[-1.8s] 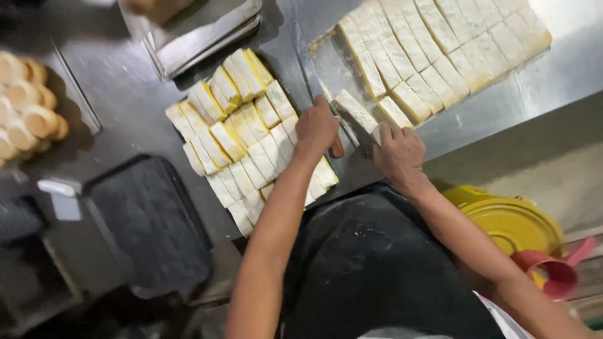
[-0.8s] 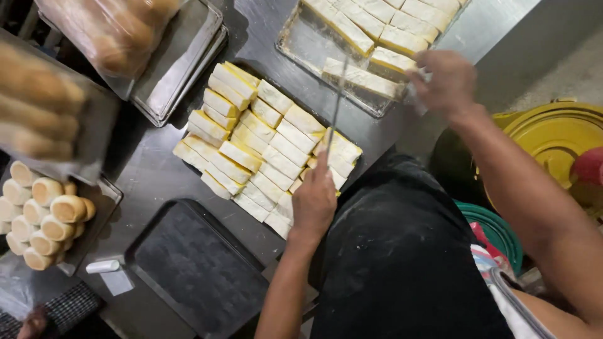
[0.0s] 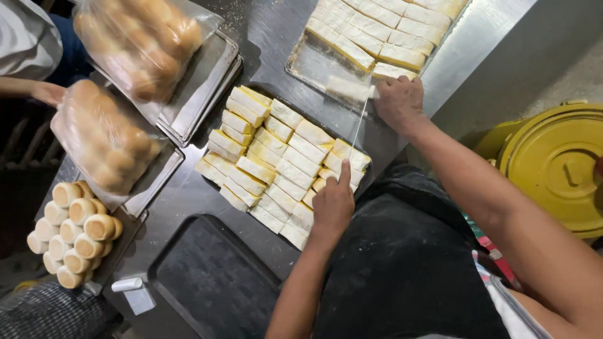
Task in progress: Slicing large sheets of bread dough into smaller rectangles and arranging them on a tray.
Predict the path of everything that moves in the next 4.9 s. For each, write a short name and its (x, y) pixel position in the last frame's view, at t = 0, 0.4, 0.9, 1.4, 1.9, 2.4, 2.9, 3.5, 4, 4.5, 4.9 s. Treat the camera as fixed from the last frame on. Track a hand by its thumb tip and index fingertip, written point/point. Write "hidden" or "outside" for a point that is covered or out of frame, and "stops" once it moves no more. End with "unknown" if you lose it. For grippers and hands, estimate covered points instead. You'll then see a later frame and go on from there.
long knife with wooden handle: (357, 134) (358, 131) (359, 131) (356, 134) (322, 116) (313, 77) stops
floured yellow dough strip: (352, 89) (354, 86) (354, 83) (356, 78) (356, 78) (356, 78) (359, 72) (273, 144) (276, 144) (267, 152) (267, 152)
floured yellow dough piece: hidden hidden hidden hidden (381, 85) (406, 87) (405, 82) (275, 135) stops
floured yellow dough piece: (395, 73) (395, 73) (395, 73) (395, 73) (395, 73) (395, 73) (395, 73) (395, 73) (395, 73) (432, 65) (404, 86)
floured yellow dough piece: (403, 57) (403, 57) (403, 57) (403, 57) (403, 57) (403, 57) (403, 57) (403, 57) (403, 57) (403, 57) (424, 47)
left hand: (348, 188)/(346, 159) (348, 183)/(346, 158) (352, 181)/(349, 156) (354, 182)/(350, 159) (338, 159)/(324, 136) (344, 103)/(324, 93) (354, 93)/(347, 80) (296, 155)/(279, 149) (303, 150)/(289, 142) (422, 84)/(424, 72) (391, 115)/(387, 104)
right hand: (376, 97)/(382, 92) (379, 98)/(383, 95) (380, 96)/(381, 90) (380, 92)/(383, 85) (392, 103)/(394, 85) (421, 103)/(423, 89) (421, 107)/(423, 92) (296, 137)/(294, 124) (323, 125)/(318, 111) (447, 79)/(455, 61) (425, 90)/(438, 72)

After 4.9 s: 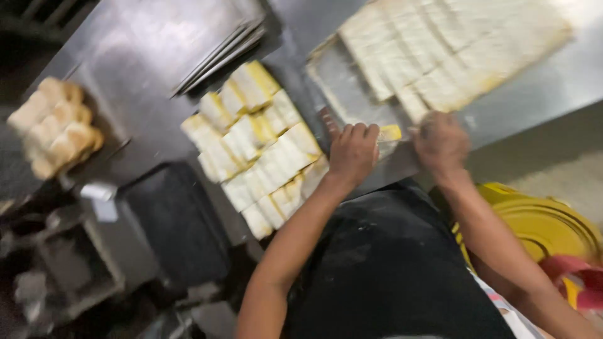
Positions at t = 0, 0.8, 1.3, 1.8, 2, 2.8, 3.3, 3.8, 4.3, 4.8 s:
long knife with wooden handle: (318, 96) (318, 96) (318, 96) (318, 96) (318, 96) (318, 96) (318, 96) (318, 96) (313, 92) (297, 102)
floured yellow dough piece: (384, 134) (265, 121) (269, 141) (272, 131) stops
floured yellow dough piece: (414, 105) (338, 122) (317, 133) (282, 124) stops
floured yellow dough strip: (366, 61) (366, 61) (366, 61) (368, 67) (371, 69) (379, 119) (357, 102) (334, 120) (366, 103) (366, 96)
left hand: (371, 146)/(371, 134) (284, 122)/(270, 114) (286, 133)/(273, 127) (280, 166)/(270, 159) (283, 167)/(272, 159) (369, 113)/(374, 92) (356, 106)/(351, 96) (342, 129)/(338, 111) (336, 113)/(325, 105) (310, 146)/(299, 128)
right hand: (410, 132)/(426, 121) (353, 137)/(361, 128) (318, 120)/(320, 105) (382, 99)/(402, 87) (391, 101)/(409, 88) (423, 124)/(420, 110) (394, 118)/(405, 106) (383, 123)/(385, 107) (394, 123)/(403, 102) (390, 115)/(398, 100)

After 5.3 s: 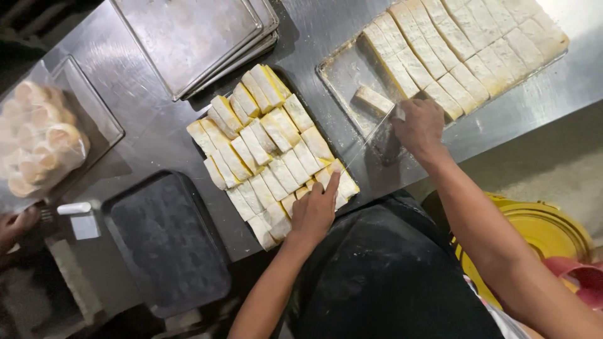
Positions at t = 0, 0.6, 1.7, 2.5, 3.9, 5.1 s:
long knife with wooden handle: (358, 151) (361, 155) (322, 98) stops
floured yellow dough strip: (375, 101) (370, 102) (371, 115) (243, 209) (236, 203) (236, 203)
floured yellow dough piece: hidden (400, 113) (408, 124) (296, 146) (316, 174) hidden
floured yellow dough strip: (390, 60) (390, 60) (390, 60) (390, 60) (394, 72) (406, 98)
long floured yellow dough strip: (417, 68) (417, 68) (417, 68) (417, 68) (417, 68) (435, 80)
left hand: (335, 195)/(337, 172) (338, 200)/(340, 177) (369, 117)/(367, 104) (250, 220)/(239, 218) (329, 166)/(313, 158) (364, 93)/(365, 85)
right hand: (392, 120)/(400, 108) (397, 111)/(400, 112) (420, 145)/(427, 136) (287, 152)/(299, 143) (370, 42)/(381, 30) (399, 42)/(388, 38)

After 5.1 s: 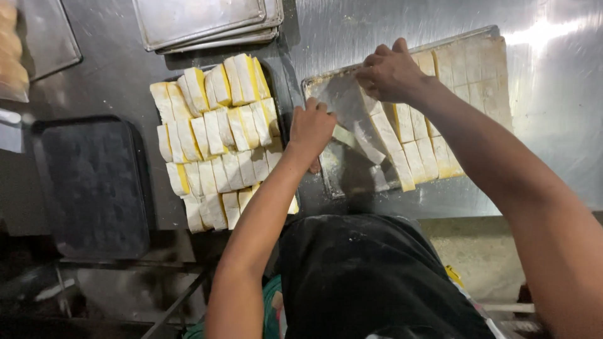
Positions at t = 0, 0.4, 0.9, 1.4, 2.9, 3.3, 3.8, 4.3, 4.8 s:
long knife with wooden handle: (295, 99) (295, 99) (295, 99) (295, 99) (309, 186) (306, 192) (301, 197) (268, 161) (271, 137)
floured yellow dough strip: (358, 143) (345, 142) (335, 126) (322, 141) (321, 131) (316, 134) (317, 134) (317, 131) (311, 131)
long floured yellow dough strip: (388, 137) (364, 129) stops
left hand: (326, 123)/(329, 116) (327, 131)/(329, 129) (323, 141)/(314, 132) (302, 143)/(306, 137) (292, 228)/(290, 206) (294, 226)/(292, 207) (292, 228)/(291, 211) (277, 206)/(264, 181) (295, 148)/(291, 128)
right hand: (371, 89)/(363, 81) (361, 157)/(366, 144) (345, 144)/(358, 133) (354, 147)/(354, 135) (344, 149)/(347, 142) (344, 145)/(348, 141) (343, 145)/(347, 144) (342, 153)/(358, 139) (346, 160)/(360, 148)

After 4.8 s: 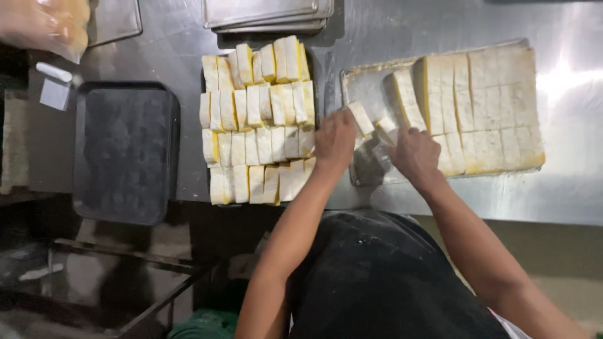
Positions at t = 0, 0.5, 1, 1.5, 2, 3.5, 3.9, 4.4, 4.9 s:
floured yellow dough strip: (360, 119) (369, 124) (370, 116) (247, 140) (213, 156) (222, 151) stops
floured yellow dough piece: (386, 129) (389, 129) (396, 132) (340, 116) (242, 154) hidden (238, 150) stops
left hand: (343, 132)/(342, 114) (366, 115)/(368, 108) (356, 118)/(357, 114) (254, 154)/(242, 143) (221, 168)/(210, 161) (227, 154)/(215, 114) (257, 147)/(245, 114) (383, 124)/(391, 108) (397, 102)/(395, 103)
right hand: (390, 150)/(404, 140) (403, 148)/(407, 142) (398, 148)/(410, 140) (336, 137)/(350, 125) (234, 170)/(250, 158) (242, 158)/(226, 104) (313, 163)/(320, 123) (420, 138)/(430, 121) (425, 132)/(425, 117)

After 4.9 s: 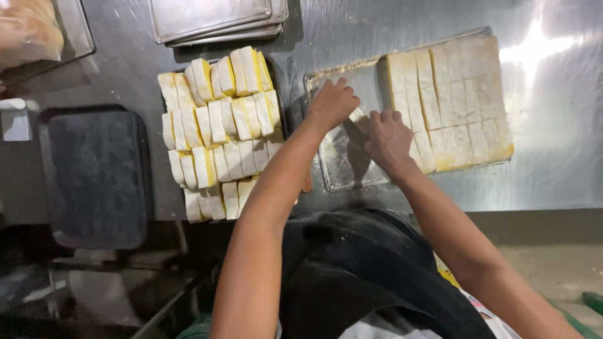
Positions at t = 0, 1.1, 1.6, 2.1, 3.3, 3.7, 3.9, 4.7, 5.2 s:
long knife with wooden handle: (296, 118) (297, 125) (286, 144) (316, 156) (321, 150) (312, 166) (309, 170) (341, 166) (335, 177)
long floured yellow dough strip: (363, 121) (343, 124) (337, 120) (334, 120) (337, 120) (337, 122) (339, 126) (361, 124) (356, 124)
left hand: (348, 106)/(348, 106) (304, 150)/(293, 139) (297, 189)/(286, 171) (289, 206)/(299, 175) (299, 201)/(303, 167) (290, 214)/(297, 182) (287, 221)/(292, 188) (306, 211)/(321, 182) (301, 224)/(311, 197)
right hand: (375, 134)/(373, 120) (351, 137)/(355, 124) (343, 134)/(345, 119) (342, 131)/(345, 124) (341, 129)/(346, 127) (340, 124)/(348, 124) (340, 130)/(348, 124) (373, 145)/(377, 142) (378, 142)/(383, 141)

